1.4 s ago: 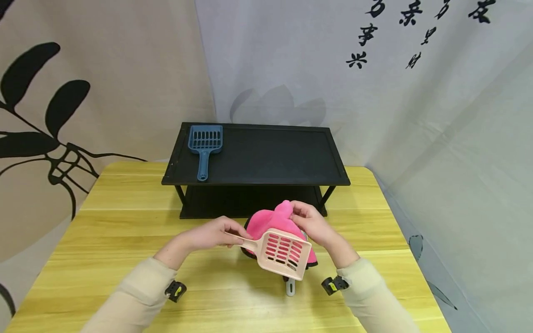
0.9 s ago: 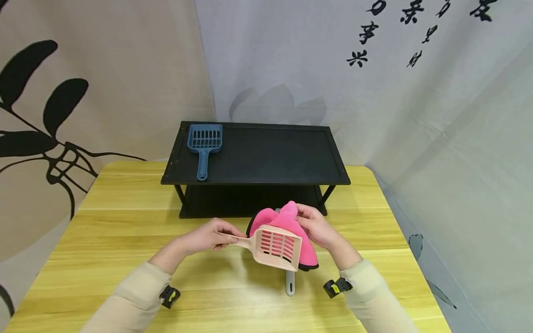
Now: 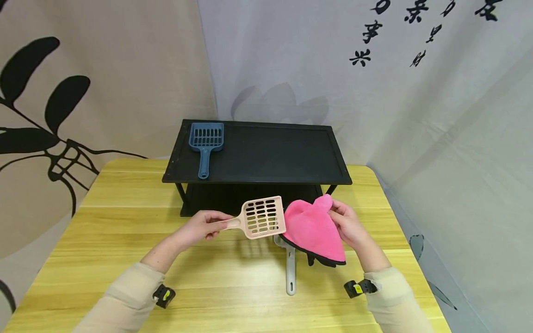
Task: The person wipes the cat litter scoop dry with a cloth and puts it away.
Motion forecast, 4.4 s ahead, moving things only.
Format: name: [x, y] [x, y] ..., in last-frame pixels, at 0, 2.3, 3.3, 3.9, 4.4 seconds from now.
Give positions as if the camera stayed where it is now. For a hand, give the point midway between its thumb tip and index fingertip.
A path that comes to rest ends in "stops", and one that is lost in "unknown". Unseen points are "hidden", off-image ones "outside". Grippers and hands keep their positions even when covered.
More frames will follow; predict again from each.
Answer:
pale pink litter scoop: [254, 219] [249, 168] [249, 162] [248, 154] [248, 151]
left hand: [227, 223] [236, 183] [239, 185] [245, 188] [246, 187]

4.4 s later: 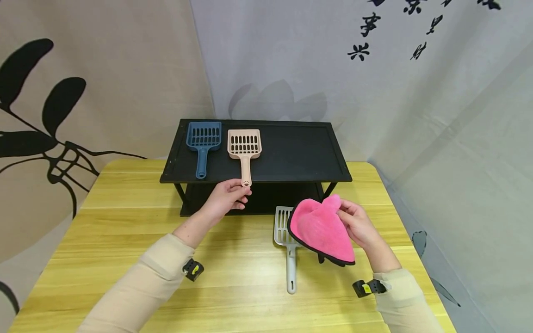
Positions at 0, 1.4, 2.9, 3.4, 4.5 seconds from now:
white litter scoop: [286, 239] [286, 239] [288, 238] [281, 238] [268, 236]
left hand: [245, 186] [261, 221] [281, 268] [269, 262] [243, 241]

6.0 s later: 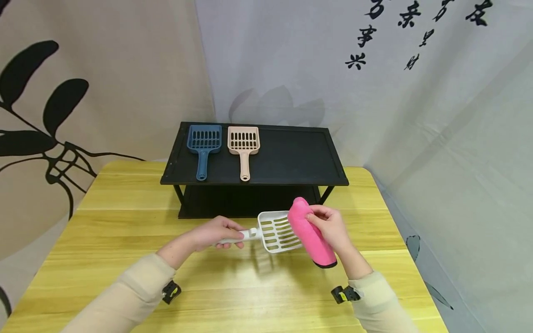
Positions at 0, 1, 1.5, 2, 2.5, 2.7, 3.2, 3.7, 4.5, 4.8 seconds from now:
pink cloth with black trim: [311, 234] [308, 244] [314, 245] [315, 230] [294, 235] [296, 236] [308, 233] [318, 239] [301, 235] [292, 235]
left hand: [242, 234] [249, 232] [242, 232] [242, 237] [255, 238] [256, 238] [251, 238] [242, 240] [238, 235] [243, 235]
right hand: [300, 213] [279, 238] [301, 231] [309, 213] [280, 219] [282, 222] [292, 225] [311, 222] [299, 219] [283, 223]

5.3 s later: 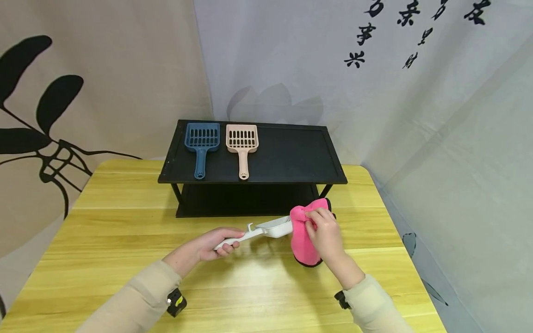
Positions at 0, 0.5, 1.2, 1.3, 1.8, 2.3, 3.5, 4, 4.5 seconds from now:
white litter scoop: [269, 228] [273, 244] [277, 257] [275, 257] [268, 252] [280, 256] [265, 236] [272, 228] [291, 206]
pink cloth with black trim: [307, 233] [320, 232] [296, 232] [296, 233] [311, 240] [278, 231] [323, 238] [335, 240] [341, 242]
left hand: [240, 235] [239, 242] [244, 247] [243, 247] [234, 245] [242, 245] [228, 233] [233, 227] [249, 211]
right hand: [301, 217] [318, 213] [281, 225] [283, 226] [299, 223] [283, 225] [325, 217] [341, 220] [348, 221]

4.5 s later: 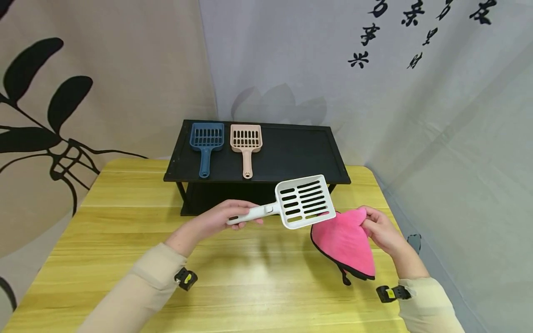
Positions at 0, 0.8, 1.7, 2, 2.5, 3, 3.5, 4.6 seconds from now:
white litter scoop: [294, 205] [294, 174] [291, 168] [291, 166] [291, 156] [290, 154] [286, 147] [286, 145]
left hand: [253, 210] [268, 187] [272, 199] [277, 199] [284, 187] [287, 195] [288, 189] unknown

